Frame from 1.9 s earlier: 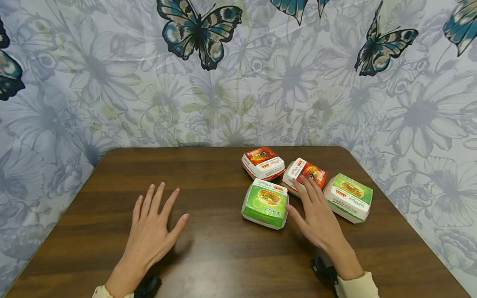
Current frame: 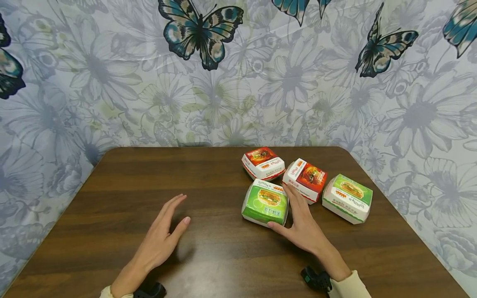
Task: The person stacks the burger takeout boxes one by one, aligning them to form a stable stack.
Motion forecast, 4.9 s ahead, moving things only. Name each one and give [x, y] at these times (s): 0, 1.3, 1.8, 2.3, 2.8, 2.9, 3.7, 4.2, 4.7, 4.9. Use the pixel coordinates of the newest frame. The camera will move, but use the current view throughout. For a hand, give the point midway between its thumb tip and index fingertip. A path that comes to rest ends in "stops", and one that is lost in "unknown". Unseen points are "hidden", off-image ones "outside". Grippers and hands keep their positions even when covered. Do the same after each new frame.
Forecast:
green burger box: [265, 204] [265, 204] [264, 204] [263, 204] [260, 207] [259, 208] [250, 219] [246, 226] [244, 229] [244, 229]
left hand: [185, 208] [196, 216] [200, 219] [200, 220] [202, 222] [202, 222] [207, 224] [210, 227] [213, 229] [216, 232]

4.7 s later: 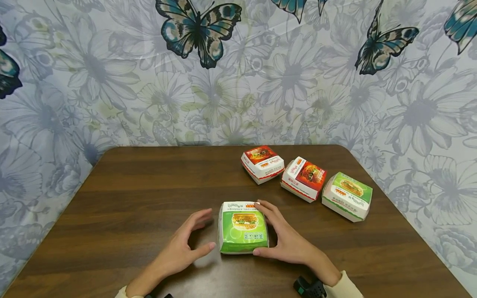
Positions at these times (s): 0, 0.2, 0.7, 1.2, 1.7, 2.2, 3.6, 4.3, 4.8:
left hand: [213, 228] [215, 231] [217, 230] [223, 230] stops
right hand: [254, 228] [253, 228] [252, 230] [252, 230] [252, 230] [255, 226] [264, 218] [273, 211] [280, 206]

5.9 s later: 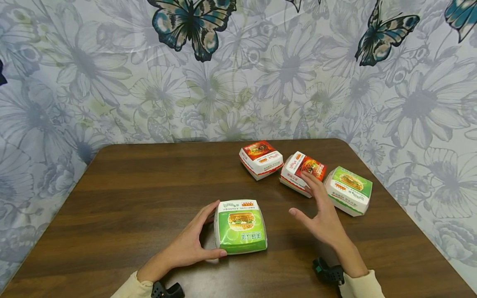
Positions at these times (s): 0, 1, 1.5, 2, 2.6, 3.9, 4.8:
right hand: [296, 193] [311, 187] [315, 184] [318, 180] [326, 179] [343, 180] [344, 183]

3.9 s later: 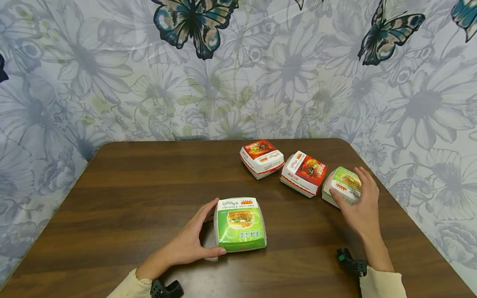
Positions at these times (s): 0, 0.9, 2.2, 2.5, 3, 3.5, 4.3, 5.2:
green burger box: [346, 189] [345, 189] [345, 188] [346, 188] [345, 188] [346, 187] [348, 181] [341, 177]

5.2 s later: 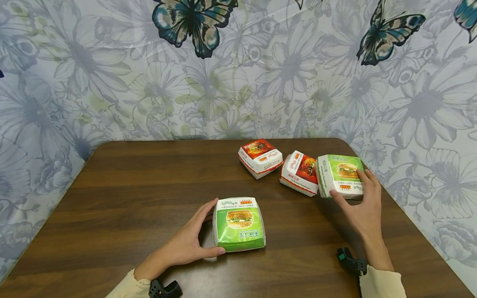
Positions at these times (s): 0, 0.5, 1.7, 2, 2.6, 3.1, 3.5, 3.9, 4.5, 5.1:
green burger box: [341, 176] [331, 179] [311, 187] [309, 189] [297, 197] [288, 203] [281, 209] [277, 210] [273, 210] [269, 210]
red burger box: [301, 173] [299, 173] [302, 163] [303, 162] [305, 174] stops
right hand: [348, 181] [340, 183] [321, 194] [319, 195] [308, 202] [300, 208] [294, 212] [289, 213] [286, 213] [284, 212]

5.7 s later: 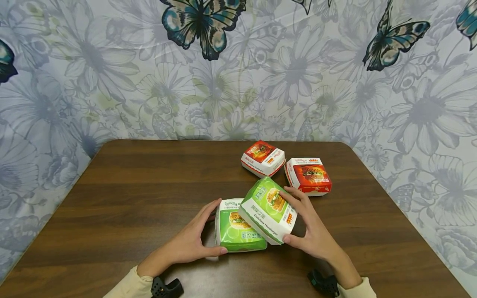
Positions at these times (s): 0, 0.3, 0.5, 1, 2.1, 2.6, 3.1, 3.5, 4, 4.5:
green burger box: [241, 226] [240, 228] [239, 231] [238, 239] [241, 245] stops
green burger box: [268, 210] [265, 209] [261, 209] [254, 211] [247, 215] stops
right hand: [280, 216] [281, 216] [278, 216] [276, 214] [268, 215] [267, 216] [268, 217] [269, 216] [279, 207] [296, 192]

